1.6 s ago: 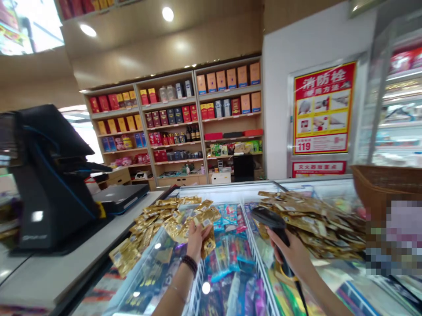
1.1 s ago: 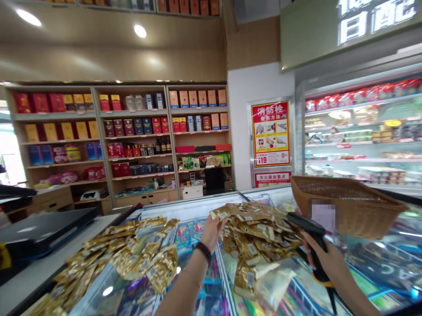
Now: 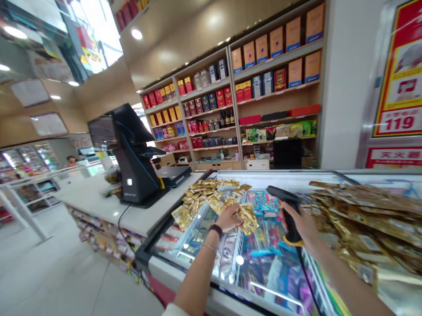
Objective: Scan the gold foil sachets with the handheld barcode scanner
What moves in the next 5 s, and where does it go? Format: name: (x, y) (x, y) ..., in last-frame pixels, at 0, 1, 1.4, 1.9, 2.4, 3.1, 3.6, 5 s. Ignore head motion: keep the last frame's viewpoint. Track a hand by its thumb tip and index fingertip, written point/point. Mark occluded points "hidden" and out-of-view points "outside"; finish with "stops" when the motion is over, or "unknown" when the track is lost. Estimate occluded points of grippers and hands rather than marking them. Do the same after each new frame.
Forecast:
black handheld barcode scanner: (289, 205) (281, 222) (278, 221) (268, 223) (267, 223) (325, 221) outside (282, 213)
gold foil sachet: (243, 213) (240, 206) (239, 202) (239, 202) (239, 202) (240, 207) (317, 197) hidden
right hand: (280, 201)/(282, 210) (271, 218)/(277, 232) (269, 220)/(276, 235) (261, 229)/(270, 240) (261, 229)/(270, 240) (314, 218)/(321, 235) outside (273, 211)/(277, 219)

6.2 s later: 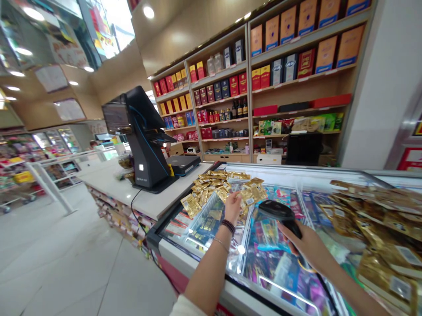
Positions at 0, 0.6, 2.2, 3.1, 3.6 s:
black handheld barcode scanner: (283, 217) (280, 218) outside (301, 212) (304, 215)
gold foil sachet: hidden hidden (243, 208) (249, 206) (262, 208)
right hand: (277, 223)/(286, 238) (274, 226)/(282, 237) outside (291, 211)/(297, 224) (292, 215)/(300, 232)

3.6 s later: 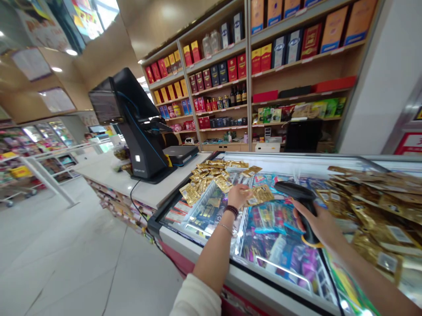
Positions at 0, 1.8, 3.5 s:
black handheld barcode scanner: (301, 199) (320, 202) hidden
gold foil sachet: (224, 183) (224, 183) (244, 199)
left hand: (250, 194)/(249, 191) (257, 187)/(255, 187) (239, 194)/(243, 191)
right hand: (289, 200)/(296, 215) (312, 204)/(316, 220) unknown

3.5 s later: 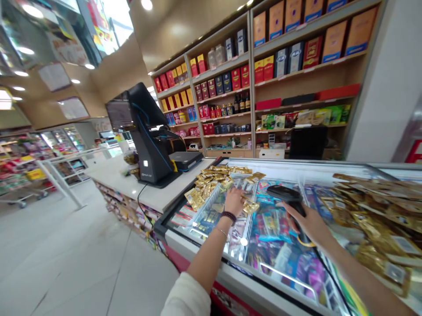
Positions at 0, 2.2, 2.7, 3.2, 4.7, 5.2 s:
black handheld barcode scanner: hidden (387, 219) outside (393, 216) (314, 207) (302, 208)
gold foil sachet: (248, 205) (278, 194) hidden hidden hidden hidden
left hand: (243, 201)/(247, 197) (278, 196)/(269, 189) (361, 181)/(338, 165) (246, 187)/(244, 179) (253, 193)/(252, 187) (253, 190)/(246, 192)

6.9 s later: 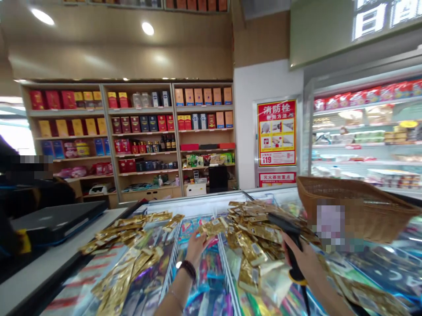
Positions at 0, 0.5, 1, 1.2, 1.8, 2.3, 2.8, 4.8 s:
black handheld barcode scanner: (289, 235) (302, 242) (237, 234) (217, 232) (210, 242) (205, 244) (194, 255) (296, 240)
gold foil sachet: (212, 227) (249, 217) hidden hidden hidden hidden hidden hidden
gold foil sachet: hidden hidden hidden hidden (164, 261) (167, 239) (172, 238) hidden
left hand: (208, 230)/(206, 228) (243, 229)/(243, 219) (134, 264)/(137, 251) (117, 291)/(123, 267) (165, 272)/(165, 245) (165, 246)/(159, 246) (161, 243)/(166, 239) (231, 210)/(229, 207)
right hand: (279, 232)/(284, 249) (289, 239)/(295, 258) unknown

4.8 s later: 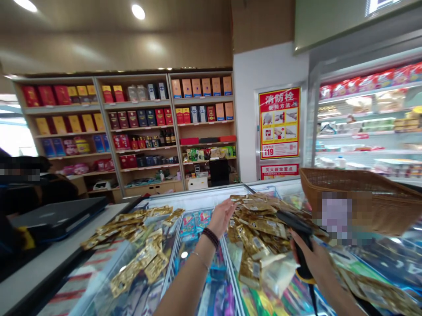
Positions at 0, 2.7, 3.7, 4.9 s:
black handheld barcode scanner: (299, 233) (198, 245) (299, 229) (192, 252)
gold foil sachet: hidden (164, 252) (242, 226) hidden
left hand: (232, 204)/(229, 201) (164, 253)/(160, 249) (241, 231)/(239, 217) unknown
right hand: (288, 229)/(293, 247) (193, 254)/(200, 263) (288, 227)/(294, 245) (182, 254)/(191, 261)

